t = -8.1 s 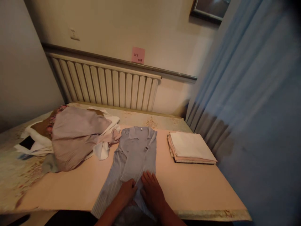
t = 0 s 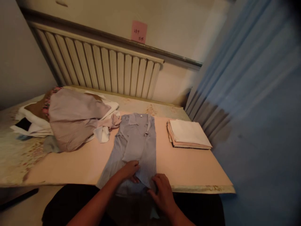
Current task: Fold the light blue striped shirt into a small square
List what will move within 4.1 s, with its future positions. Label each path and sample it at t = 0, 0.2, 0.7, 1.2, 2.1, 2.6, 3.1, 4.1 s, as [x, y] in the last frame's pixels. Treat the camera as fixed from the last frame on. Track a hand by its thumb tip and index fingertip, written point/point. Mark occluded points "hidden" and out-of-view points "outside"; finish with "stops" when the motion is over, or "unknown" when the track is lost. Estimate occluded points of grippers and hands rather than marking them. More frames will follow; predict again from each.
light blue striped shirt: [133, 153] [133, 153] [134, 152] [133, 152] [134, 152] [135, 153] [140, 152] [141, 152]
left hand: [140, 167]/[140, 169] [140, 167]/[141, 168] [138, 170]/[140, 172] [139, 173]/[139, 176] [106, 170]/[105, 164] [109, 173]/[109, 173] [127, 170]/[128, 168] [136, 183]/[142, 174]
right hand: [151, 188]/[152, 180] [155, 191]/[150, 183] [162, 191]/[156, 187] [160, 191]/[157, 192] [136, 180]/[135, 168] [137, 179]/[135, 168] [137, 179]/[135, 168] [142, 180]/[135, 168]

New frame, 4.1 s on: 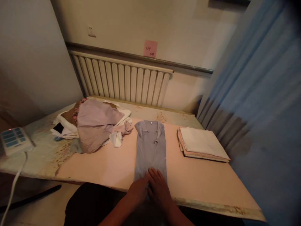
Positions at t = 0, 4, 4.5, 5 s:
light blue striped shirt: [151, 158] [148, 147] stops
right hand: [152, 187]/[146, 173] [133, 134]/[134, 129] [135, 129]/[137, 125] [137, 127]/[137, 124]

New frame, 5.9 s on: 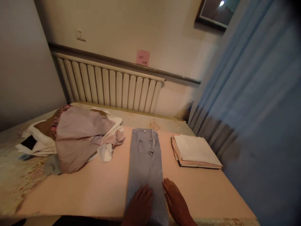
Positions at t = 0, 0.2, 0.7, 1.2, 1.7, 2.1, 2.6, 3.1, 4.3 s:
left hand: [148, 209]/[156, 196] [141, 206]/[149, 194] [131, 190]/[134, 178] [130, 192]/[135, 181] [121, 194]/[132, 184] [126, 191]/[134, 185] [131, 203]/[134, 189] [133, 220]/[140, 206] [139, 206]/[142, 198]
right hand: [166, 193]/[162, 182] [167, 194]/[162, 184] [169, 198]/[163, 188] [173, 212]/[164, 198] [172, 210]/[164, 196] [170, 203]/[161, 195] [170, 200]/[160, 194] stops

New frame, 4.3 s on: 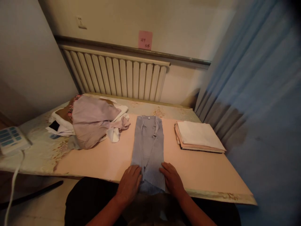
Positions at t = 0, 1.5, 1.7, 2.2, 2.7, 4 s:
left hand: [140, 175]/[142, 170] [146, 170]/[147, 168] [147, 171]/[147, 169] [153, 163]/[156, 160] [155, 167]/[157, 159] [122, 179]/[134, 165]
right hand: [167, 174]/[159, 169] [169, 172]/[163, 168] [168, 171]/[162, 166] [166, 173]/[160, 172] [167, 173]/[161, 172] [170, 183]/[163, 170]

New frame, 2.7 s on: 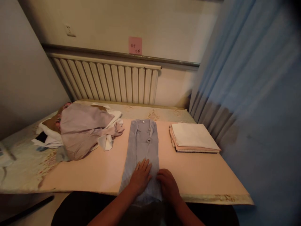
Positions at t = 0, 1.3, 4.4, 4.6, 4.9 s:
left hand: [150, 175]/[152, 165] [114, 191]/[126, 175] [132, 163]/[128, 167] [132, 155]/[129, 158] [124, 155]/[125, 158]
right hand: [162, 179]/[156, 179] [166, 190]/[157, 177] [155, 164]/[157, 168] [156, 158]/[157, 161] [159, 155]/[157, 157]

